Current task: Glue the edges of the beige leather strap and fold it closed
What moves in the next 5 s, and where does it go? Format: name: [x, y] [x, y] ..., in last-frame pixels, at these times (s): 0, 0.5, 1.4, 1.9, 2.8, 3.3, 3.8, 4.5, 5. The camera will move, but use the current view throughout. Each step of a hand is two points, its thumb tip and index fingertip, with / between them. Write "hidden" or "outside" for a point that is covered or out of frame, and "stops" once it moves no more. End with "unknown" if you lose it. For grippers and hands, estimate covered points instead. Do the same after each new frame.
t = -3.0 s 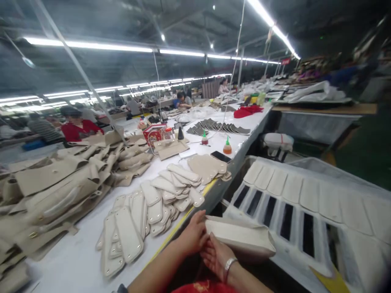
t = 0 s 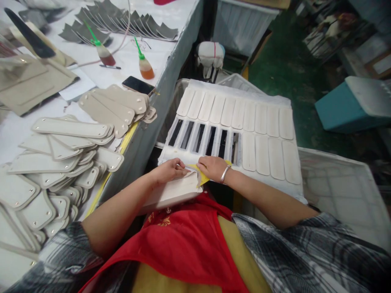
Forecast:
beige leather bag body: [171, 190] [166, 192] [164, 194] [163, 196] [160, 195] [159, 195] stops
yellow plastic scraper: [202, 175] [201, 174] [203, 171] [200, 170] [218, 171] [218, 204] [209, 201] [233, 185] [206, 172]
left hand: [191, 174]/[184, 168] [189, 176]/[194, 169] [190, 169]/[189, 178] [186, 176]/[187, 180] [198, 203]/[191, 172] [196, 194]/[192, 166] [189, 200]/[192, 172] [193, 200]/[191, 173] [195, 196]/[192, 174]
right hand: [197, 164]/[201, 166] [193, 162]/[199, 168] [188, 167]/[195, 170] [183, 170]/[190, 173] [209, 158]/[214, 165] [205, 198]/[205, 191] [196, 192]/[200, 189] [222, 173]/[216, 173] [198, 161]/[196, 164]

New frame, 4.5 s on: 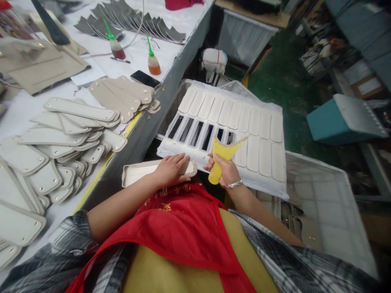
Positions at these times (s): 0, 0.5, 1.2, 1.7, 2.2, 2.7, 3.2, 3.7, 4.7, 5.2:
yellow plastic scraper: [221, 157] [203, 149] [156, 157] [131, 153] [134, 152] [141, 155] [157, 159] [150, 171] [134, 203] [120, 198]
left hand: [188, 179]/[188, 157] [190, 177]/[189, 158] [118, 170]/[130, 164] [121, 175]/[127, 166] [119, 171]/[130, 178] [123, 170]/[133, 176] [131, 164]/[139, 161] [122, 169]/[134, 164] [109, 164]/[133, 162] [112, 160]/[130, 160]
right hand: [214, 153]/[210, 155] [195, 143]/[194, 148] [147, 150]/[153, 153] [112, 166]/[126, 161] [116, 170]/[129, 164] [121, 169]/[133, 166] [132, 165]/[143, 164] unknown

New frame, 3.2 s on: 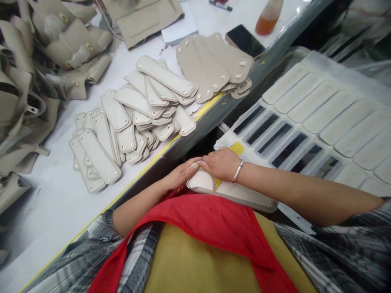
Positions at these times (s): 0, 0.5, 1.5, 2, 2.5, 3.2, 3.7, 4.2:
beige leather bag body: [231, 190] [221, 187] [228, 193] [224, 182] [235, 185] [229, 184] [226, 181] [218, 183]
yellow plastic scraper: [225, 166] [212, 179] [186, 205] [176, 191] [186, 191] [186, 192] [192, 192] [215, 188]
left hand: [198, 165]/[203, 160] [187, 165]/[196, 160] [179, 157]/[198, 159] [181, 152]/[195, 154] [194, 156]/[201, 160] [192, 156]/[194, 161] [207, 165]/[203, 156] [174, 161]/[184, 157]

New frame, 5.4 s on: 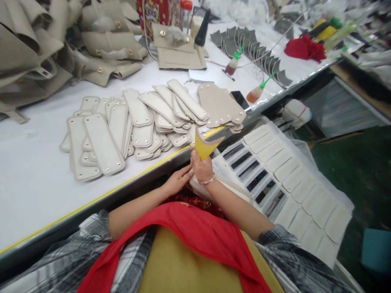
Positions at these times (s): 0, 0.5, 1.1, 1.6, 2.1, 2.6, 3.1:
yellow plastic scraper: hidden [205, 155] [236, 167] [309, 209] [304, 205] [303, 216] [271, 217]
left hand: [193, 174]/[196, 165] [192, 177]/[197, 166] [192, 178]/[196, 166] [228, 207]/[234, 183] [250, 221]/[253, 195] [247, 219]/[254, 197] [247, 220]/[256, 199]

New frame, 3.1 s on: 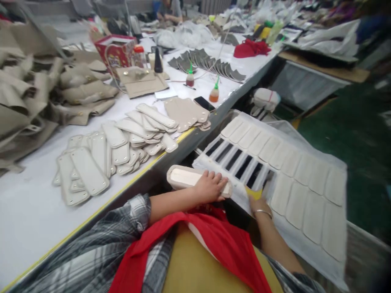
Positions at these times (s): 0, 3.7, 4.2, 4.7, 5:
beige leather bag body: [197, 181] [197, 190] hidden hidden hidden
beige studded leather panel: [89, 171] [204, 177] [198, 177] [201, 177] [201, 178]
left hand: [223, 200]/[226, 179] [176, 170]/[167, 174] [227, 198]/[230, 178] stops
right hand: [248, 193]/[257, 196] [231, 186]/[233, 193] stops

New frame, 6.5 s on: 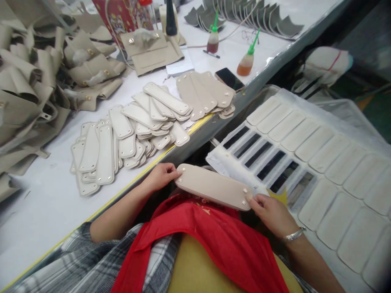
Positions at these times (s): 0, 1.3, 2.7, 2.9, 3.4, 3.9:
beige leather bag body: [213, 203] hidden [202, 195] [202, 195] hidden hidden
beige studded leather panel: [214, 186] [208, 183] stops
left hand: [183, 172]/[174, 178] [179, 173]/[171, 176] [193, 196]/[203, 170] [193, 193]/[200, 170] [197, 197]/[202, 172] [202, 184]/[201, 171]
right hand: [247, 197]/[255, 211] [175, 183]/[183, 163] [207, 199]/[211, 173] [208, 199]/[212, 174] [209, 199]/[213, 176] [206, 192]/[213, 175]

